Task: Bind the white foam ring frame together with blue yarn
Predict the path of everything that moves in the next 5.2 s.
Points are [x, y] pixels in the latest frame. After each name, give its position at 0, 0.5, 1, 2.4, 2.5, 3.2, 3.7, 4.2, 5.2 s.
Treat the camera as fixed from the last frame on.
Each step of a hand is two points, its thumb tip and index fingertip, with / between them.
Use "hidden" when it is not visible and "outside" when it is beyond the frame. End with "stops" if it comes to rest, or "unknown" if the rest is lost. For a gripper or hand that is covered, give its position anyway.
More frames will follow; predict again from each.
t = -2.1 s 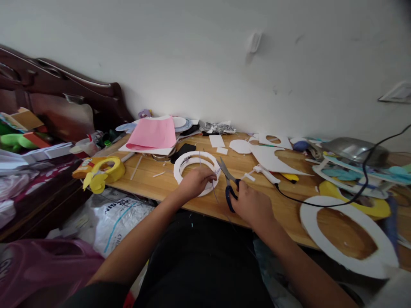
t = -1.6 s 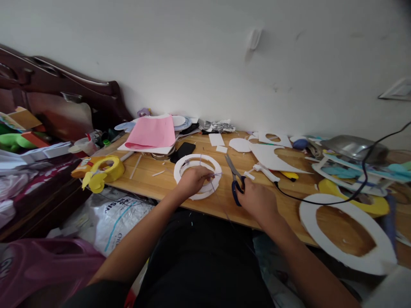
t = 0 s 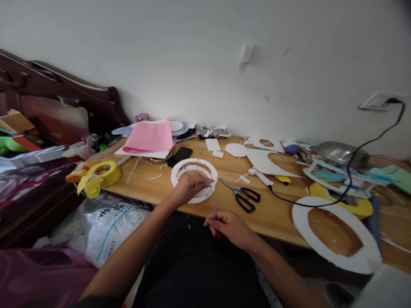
white foam ring frame: [194, 180] [194, 181] [202, 183] [186, 212] [187, 211] [178, 228] [170, 246] [158, 273] [167, 282]
blue yarn: [213, 202] [197, 175] [197, 184] [223, 236] [226, 233] [170, 216] [170, 229] [171, 247] [196, 258]
left hand: [210, 183]/[215, 182] [182, 174]/[184, 167] [183, 168]/[186, 166] [179, 229]/[191, 223] [178, 228]/[190, 221] [148, 213]/[157, 213] unknown
right hand: [208, 220]/[204, 226] [294, 279]/[286, 280] [223, 223]/[214, 218] [249, 241]/[247, 246] [258, 235]/[256, 240] [254, 222]/[245, 218] [197, 214]/[195, 199] [212, 234]/[205, 230] [239, 251]/[245, 260]

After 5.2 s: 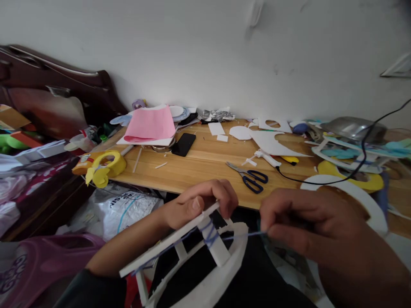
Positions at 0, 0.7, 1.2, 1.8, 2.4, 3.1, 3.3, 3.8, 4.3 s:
white foam ring frame: [189, 261] [192, 257] [194, 254] [195, 256] [196, 248] [196, 246] [189, 242] [194, 246] [194, 242]
blue yarn: [215, 237] [220, 221] [221, 219] [225, 214] [219, 209] [193, 225] [214, 203] [221, 205] [222, 202]
left hand: [204, 207]/[217, 215] [214, 188]/[226, 207] [216, 182]/[229, 203] [226, 178]/[224, 198] [222, 177]/[238, 194] [227, 191]/[225, 198] [218, 176]/[224, 194] [225, 175]/[228, 193] [222, 175]/[229, 192]
right hand: [261, 228]/[266, 236] [247, 211]/[241, 207] [252, 219]/[236, 212] [235, 204]/[228, 206] [228, 200]/[224, 202] [221, 198]/[220, 204] [232, 190]/[227, 189] [231, 201]/[227, 202] [240, 195]/[240, 200]

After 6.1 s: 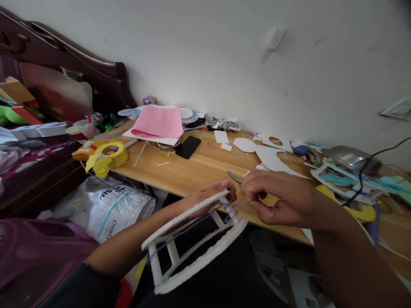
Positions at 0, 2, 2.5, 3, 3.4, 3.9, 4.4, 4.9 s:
white foam ring frame: hidden hidden hidden [188, 244] [193, 252] [195, 253] [195, 250] [194, 248]
blue yarn: [228, 210] [204, 240] [189, 249] [202, 222] [207, 224] [211, 229] [211, 231] [213, 224]
right hand: [252, 203]/[253, 206] [230, 245]/[244, 291] [203, 238]/[197, 242] [240, 204]/[232, 203] [233, 211]/[232, 210] [240, 209]/[240, 217] [236, 218]/[237, 222] [237, 210]/[232, 208]

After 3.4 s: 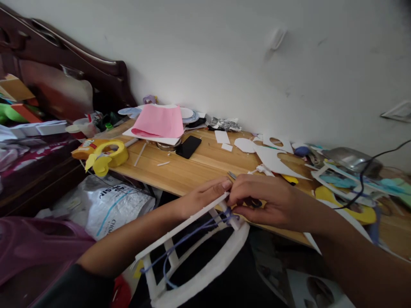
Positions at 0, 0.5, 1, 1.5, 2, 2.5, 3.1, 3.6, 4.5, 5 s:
white foam ring frame: [194, 253] [196, 255] [196, 252] [195, 249] [198, 252] [198, 253] [198, 253] [202, 256] [206, 260] [208, 261]
blue yarn: [209, 225] [212, 230] [213, 233] [214, 225] [217, 226] [212, 231] [217, 224] [220, 226] [204, 253] [211, 241]
right hand: [236, 212]/[234, 211] [242, 210]/[242, 218] [238, 220]/[239, 223] [239, 211]/[234, 209] [243, 211]/[244, 216] [243, 222]/[237, 229] [253, 219]/[242, 215] [261, 228]/[247, 236] [255, 250]/[246, 257] unknown

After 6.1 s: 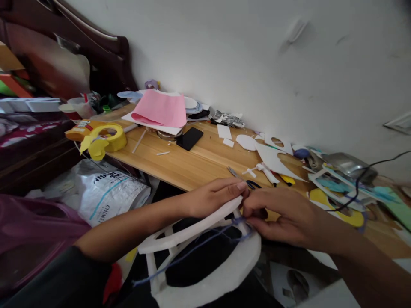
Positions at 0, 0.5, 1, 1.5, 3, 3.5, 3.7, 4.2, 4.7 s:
white foam ring frame: [202, 255] [209, 255] [205, 250] [208, 249] [210, 243] [230, 202] [219, 208] [211, 206] [214, 209]
blue yarn: [231, 226] [237, 231] [238, 220] [239, 222] [249, 205] [227, 180] [220, 191] [212, 202] [214, 207]
left hand: [253, 183]/[245, 204] [252, 187]/[247, 203] [250, 182]/[245, 203] [248, 182]/[246, 201] [244, 161]/[237, 180] [217, 181]/[210, 174] [208, 198]/[203, 181] [200, 223]/[202, 193] [203, 205]/[203, 203]
right hand: [248, 220]/[250, 223] [256, 219]/[262, 228] [249, 214]/[248, 215] [253, 213]/[259, 219] [250, 202]/[243, 201] [245, 182]/[243, 190] [244, 202]/[240, 208] [239, 230]/[232, 227] [246, 221]/[233, 216]

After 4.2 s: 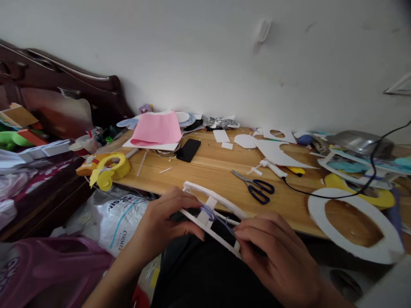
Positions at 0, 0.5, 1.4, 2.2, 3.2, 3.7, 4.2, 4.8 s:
white foam ring frame: [213, 219] [217, 221] [214, 228] [212, 214] [216, 216] [214, 218] [210, 217] [212, 234]
blue yarn: [213, 215] [217, 219] [214, 226] [212, 213] [218, 213] [216, 217] [211, 216] [218, 234]
left hand: [205, 239]/[202, 207] [204, 220]/[205, 216] [196, 230]/[194, 239] [170, 214]/[178, 223] [178, 216]/[197, 219] [193, 246]/[199, 217] [201, 240]/[194, 224] [205, 240]/[217, 227]
right hand: [246, 238]/[236, 237] [253, 228]/[237, 225] [245, 229]/[238, 227] [254, 217]/[247, 216] [236, 216]/[229, 210] [238, 223]/[237, 218] [235, 220]/[226, 215] [230, 223]/[237, 233]

